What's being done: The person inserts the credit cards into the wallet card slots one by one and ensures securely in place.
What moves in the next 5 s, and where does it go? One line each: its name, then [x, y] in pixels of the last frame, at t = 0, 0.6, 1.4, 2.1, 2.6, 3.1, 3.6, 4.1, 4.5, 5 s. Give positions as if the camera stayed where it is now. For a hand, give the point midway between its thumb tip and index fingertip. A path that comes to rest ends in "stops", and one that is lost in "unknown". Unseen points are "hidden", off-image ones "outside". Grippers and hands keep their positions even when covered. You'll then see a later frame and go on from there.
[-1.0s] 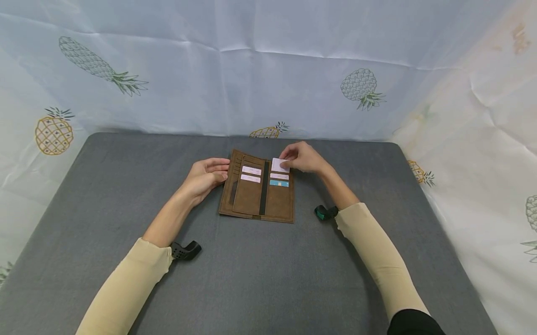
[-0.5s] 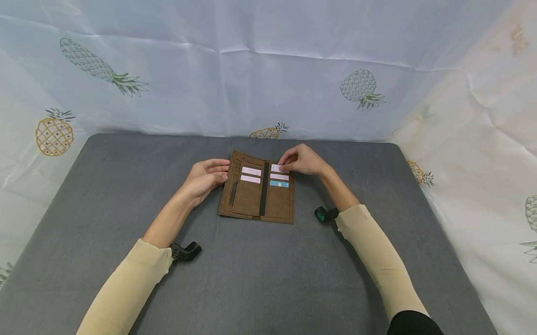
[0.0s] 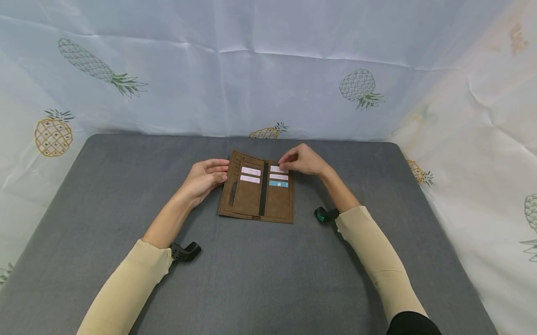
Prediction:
pink floral credit card: hidden [302, 165] [307, 161] [308, 160] [310, 157] [308, 153] [302, 152] [291, 150] [274, 150] [259, 154]
right hand: [280, 166] [294, 158] [314, 159] [314, 161] [318, 155] [317, 146] [312, 146] [300, 141] [280, 140] [263, 143]

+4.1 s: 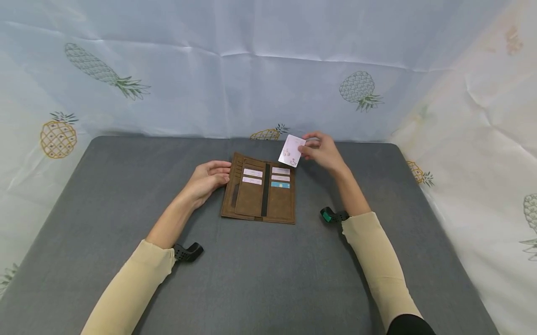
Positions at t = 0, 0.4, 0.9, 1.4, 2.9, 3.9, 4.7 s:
pink floral credit card: [292, 151] [275, 151] [260, 155] [255, 156] [255, 165] [253, 169] [252, 171]
right hand: [301, 142] [281, 141] [264, 144] [260, 146] [260, 163] [258, 171] [288, 158]

